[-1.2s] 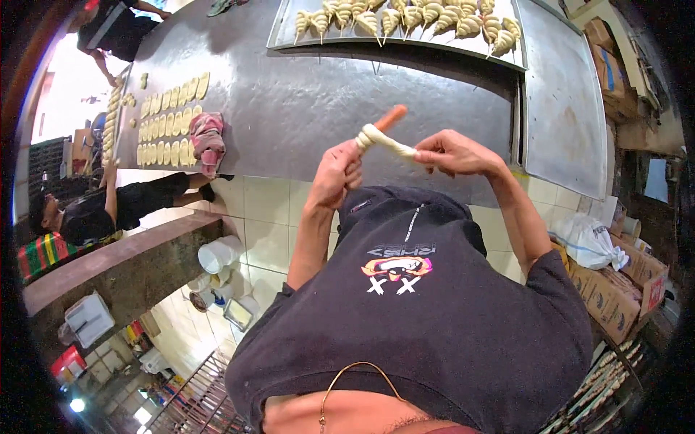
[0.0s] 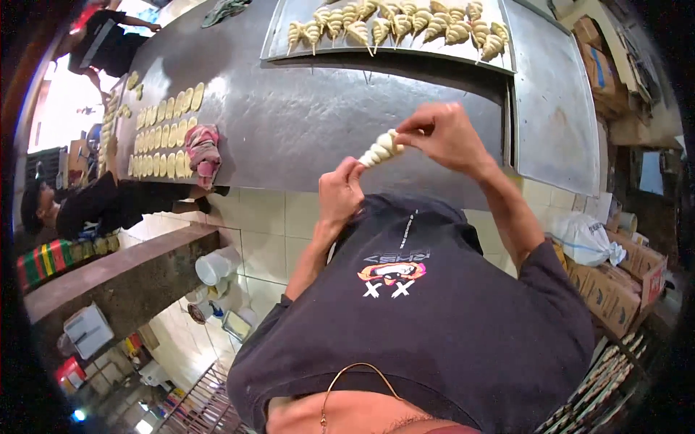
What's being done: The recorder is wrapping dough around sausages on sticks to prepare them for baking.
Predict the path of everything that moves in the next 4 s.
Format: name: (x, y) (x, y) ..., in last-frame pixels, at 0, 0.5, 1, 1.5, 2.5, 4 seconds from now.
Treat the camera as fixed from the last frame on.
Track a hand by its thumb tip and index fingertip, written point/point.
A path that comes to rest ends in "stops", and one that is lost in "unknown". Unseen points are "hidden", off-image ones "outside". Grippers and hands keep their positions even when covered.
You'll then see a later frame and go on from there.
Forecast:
dough-wrapped sausage on a stick: (381, 149) (377, 101) (377, 98) (389, 99) (372, 149) hidden
left hand: (362, 168)/(361, 174) (378, 143)/(384, 148) (377, 143)/(381, 136) (376, 140)/(375, 134) (373, 129)/(371, 119) (338, 154)/(330, 132)
right hand: (403, 136)/(400, 128) (383, 134)/(385, 131) (379, 141)/(378, 134) (383, 133)/(396, 134) (383, 171)/(405, 176) (374, 233)/(382, 229)

